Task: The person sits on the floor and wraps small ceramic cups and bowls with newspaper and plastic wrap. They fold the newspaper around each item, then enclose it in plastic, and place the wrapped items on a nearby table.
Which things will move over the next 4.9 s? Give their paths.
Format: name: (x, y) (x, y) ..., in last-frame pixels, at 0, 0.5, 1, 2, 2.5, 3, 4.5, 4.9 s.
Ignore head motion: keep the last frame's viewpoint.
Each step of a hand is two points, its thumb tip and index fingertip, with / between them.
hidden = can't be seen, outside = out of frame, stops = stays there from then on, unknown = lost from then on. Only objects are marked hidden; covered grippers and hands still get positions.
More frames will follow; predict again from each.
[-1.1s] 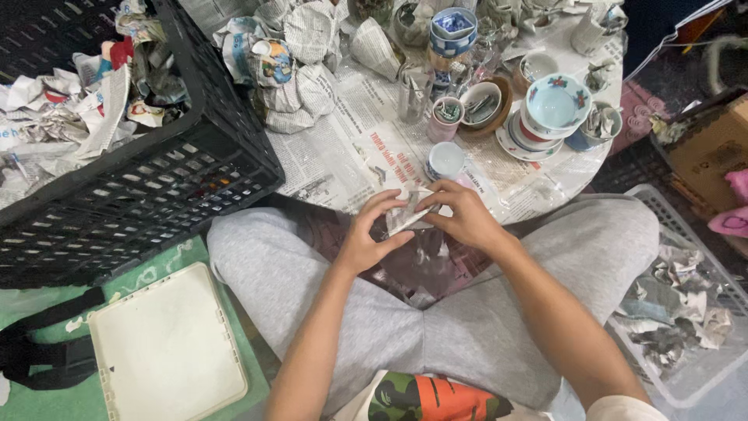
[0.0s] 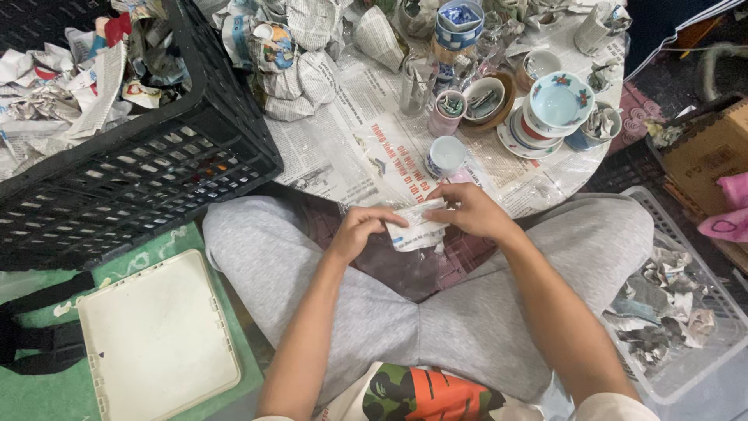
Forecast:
small folded newspaper piece: (416, 226) (410, 212) (413, 211) (448, 178) (437, 191) (444, 149) (369, 100) (380, 68)
small pale blue ceramic cup: (446, 156) (446, 156) (446, 156) (446, 156) (446, 156) (446, 156) (371, 96) (383, 68)
left hand: (386, 229)/(403, 226) (402, 226)/(404, 198) (399, 218)/(399, 209) (441, 192)/(441, 180) (426, 185)/(435, 175) (430, 164)/(426, 145) (380, 123)/(371, 99) (387, 92)/(381, 63)
right hand: (426, 219)/(423, 206) (416, 213)/(410, 192) (417, 224)/(413, 207) (457, 190)/(455, 166) (455, 198)/(439, 186) (461, 163)/(457, 154) (373, 133)/(377, 105) (388, 152)/(385, 135)

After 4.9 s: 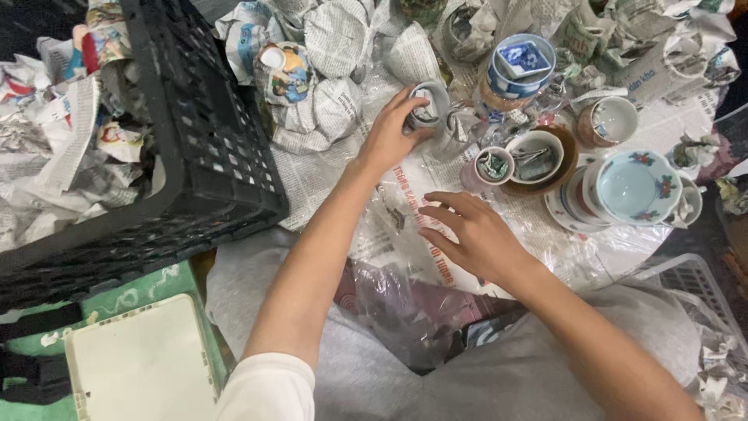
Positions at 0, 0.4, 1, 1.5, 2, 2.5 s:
cup wrapped in colorful newspaper: (285, 74) (285, 74) (285, 74) (289, 55) (326, 98) (433, 259)
left hand: (428, 135)/(426, 100) (399, 131)/(427, 76) (326, 67)/(272, 18) (320, 67)/(266, 29) (361, 106)/(321, 75) (419, 225)/(452, 228)
right hand: (424, 236)/(423, 212) (426, 224)/(424, 200) (421, 227)/(419, 203) (416, 229)/(414, 208) (420, 221)/(419, 190) (444, 261)/(451, 226)

